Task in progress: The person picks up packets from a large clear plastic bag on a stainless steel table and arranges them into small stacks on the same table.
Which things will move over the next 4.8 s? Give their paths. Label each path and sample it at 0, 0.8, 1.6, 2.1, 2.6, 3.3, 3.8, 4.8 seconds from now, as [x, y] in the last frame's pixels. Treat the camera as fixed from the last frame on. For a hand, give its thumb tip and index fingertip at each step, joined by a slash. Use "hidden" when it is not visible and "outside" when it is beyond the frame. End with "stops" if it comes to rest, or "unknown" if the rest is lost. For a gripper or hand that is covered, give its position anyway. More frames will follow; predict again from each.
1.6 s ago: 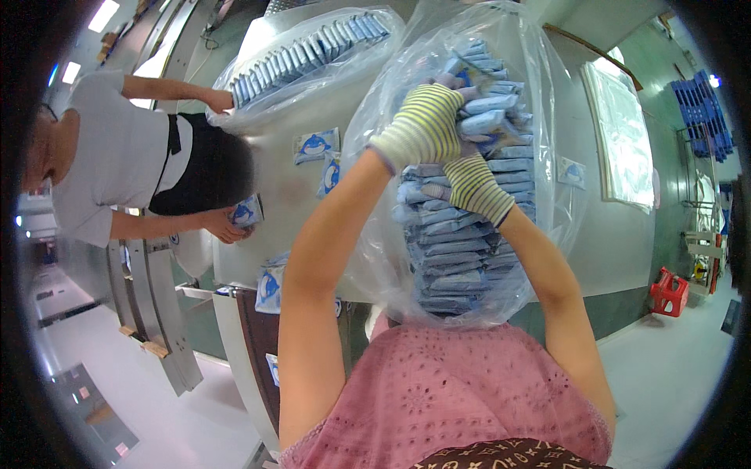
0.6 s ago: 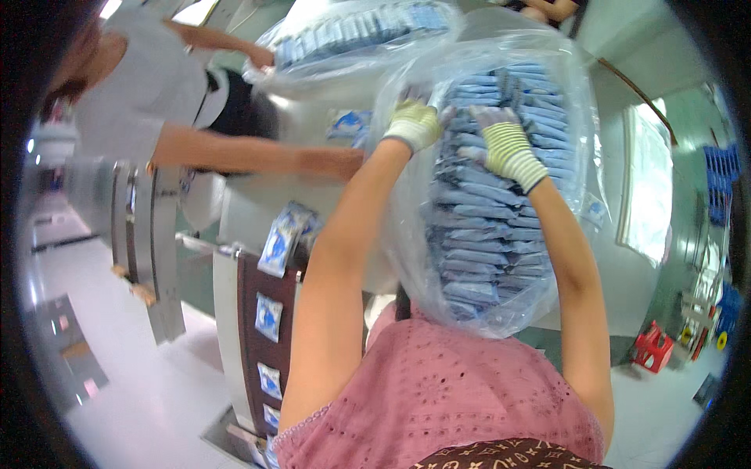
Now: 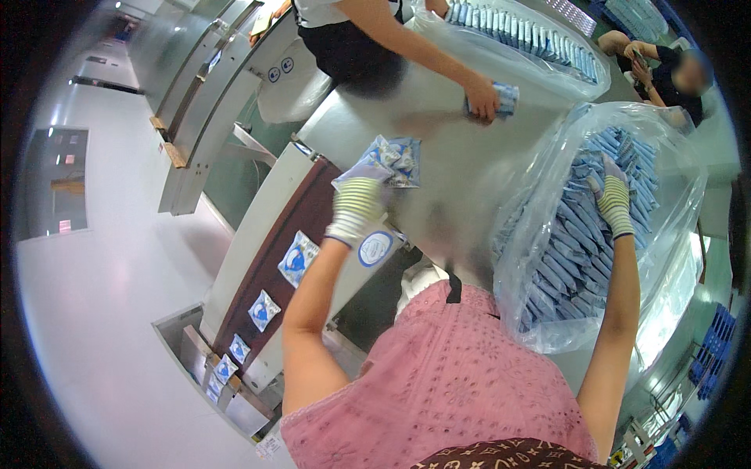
stack of blue packets: [366, 170] [396, 167] [465, 187] [447, 194] [429, 204] [483, 141] [624, 143] hidden
left hand: [385, 200]/[383, 183] [401, 170]/[387, 159] [467, 211]/[475, 196] [443, 212]/[463, 198] [431, 217]/[441, 211] [486, 139]/[489, 122] [617, 163]/[635, 146] [585, 118]/[586, 108]
right hand: [590, 181]/[606, 156] [590, 183]/[607, 159] [584, 181]/[604, 159] [580, 180]/[602, 158] [578, 177]/[600, 155] [577, 176]/[599, 154] [576, 181]/[596, 159] [594, 166]/[613, 134]

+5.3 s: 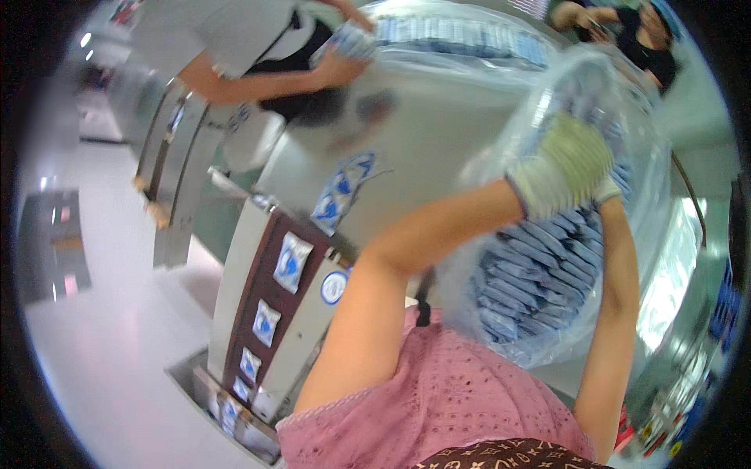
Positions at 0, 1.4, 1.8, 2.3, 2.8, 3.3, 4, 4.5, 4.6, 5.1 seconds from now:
large clear plastic bag: [557, 211] [570, 225] [570, 225] [570, 225] [570, 225] [570, 225] [605, 193] [600, 195] [600, 195] [573, 227]
stack of blue packets: [340, 193] [383, 180] [414, 157] [429, 198] [652, 151] [598, 116] [606, 122] [617, 121] hidden hidden
left hand: [618, 184]/[627, 153] [387, 191]/[375, 169] [400, 177]/[405, 146] [415, 220]/[427, 184] [627, 162]/[646, 120] [583, 133]/[587, 91] [588, 138]/[597, 115] [485, 50]/[491, 49] [511, 90]/[517, 94] [489, 198]/[501, 202]
right hand: [578, 166]/[587, 138] [544, 238]/[557, 209] [556, 237]/[567, 209] [587, 143]/[603, 130] [561, 145]/[576, 125] [603, 141]/[604, 148] [659, 69]/[660, 61] [663, 133]/[682, 114] [607, 136]/[631, 108] [556, 244]/[578, 204]

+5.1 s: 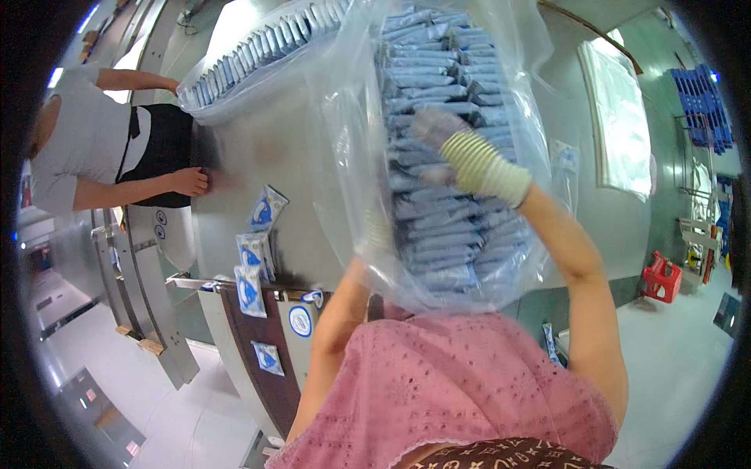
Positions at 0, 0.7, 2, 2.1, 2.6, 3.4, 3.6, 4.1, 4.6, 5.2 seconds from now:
large clear plastic bag: [440, 147] [454, 145] [466, 184] [461, 202] [497, 174] [482, 141] [492, 140] [469, 145] stops
stack of blue packets: [256, 249] [256, 249] [354, 193] [551, 226] [446, 53] hidden hidden hidden hidden hidden
stack of blue packets: hidden hidden hidden hidden hidden hidden hidden [268, 332] [268, 246] [339, 256]
left hand: [352, 182]/[369, 175] [298, 265]/[293, 253] [388, 265]/[382, 212] [490, 269]/[503, 193] [450, 99]/[423, 42] [467, 71]/[466, 28] [405, 188]/[392, 148] [281, 335]/[256, 329] [268, 247]/[251, 239] [340, 265]/[331, 243]
right hand: [435, 173]/[425, 124] [505, 293]/[507, 270] [518, 342]/[512, 321] [521, 380]/[514, 359] [504, 142]/[559, 73] [619, 49]/[626, 34] [625, 109]/[651, 68] [473, 331]/[459, 290] [456, 340]/[441, 311] [474, 326]/[463, 298]

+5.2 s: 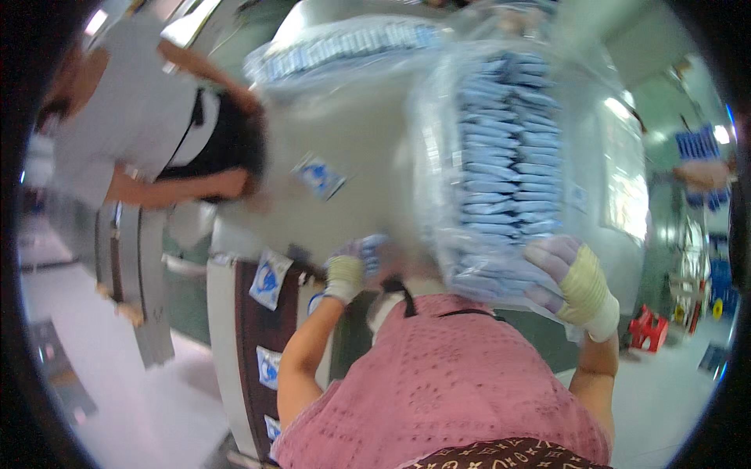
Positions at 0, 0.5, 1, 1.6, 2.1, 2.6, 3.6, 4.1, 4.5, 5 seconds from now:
stack of blue packets: [366, 254] [553, 128] [534, 100] [529, 108] hidden hidden hidden hidden hidden hidden
stack of blue packets: hidden hidden hidden hidden [269, 318] [290, 237] [293, 250] [362, 245] [314, 226] [336, 241]
left hand: [364, 264]/[360, 240] [534, 151]/[543, 111] [524, 109]/[536, 76] [528, 128]/[523, 93] [275, 302]/[262, 291] [291, 242]/[273, 233] [299, 246]/[286, 243] [374, 267]/[359, 242] [324, 245]/[301, 219] [341, 259]/[326, 234]
right hand: [531, 286]/[530, 252] [574, 141]/[571, 131] [547, 95]/[549, 92] [533, 113]/[539, 111] [535, 233]/[522, 190] [480, 285]/[462, 243] [468, 264]/[452, 226] [472, 257]/[460, 220] [479, 257]/[469, 220] [514, 234]/[510, 203]

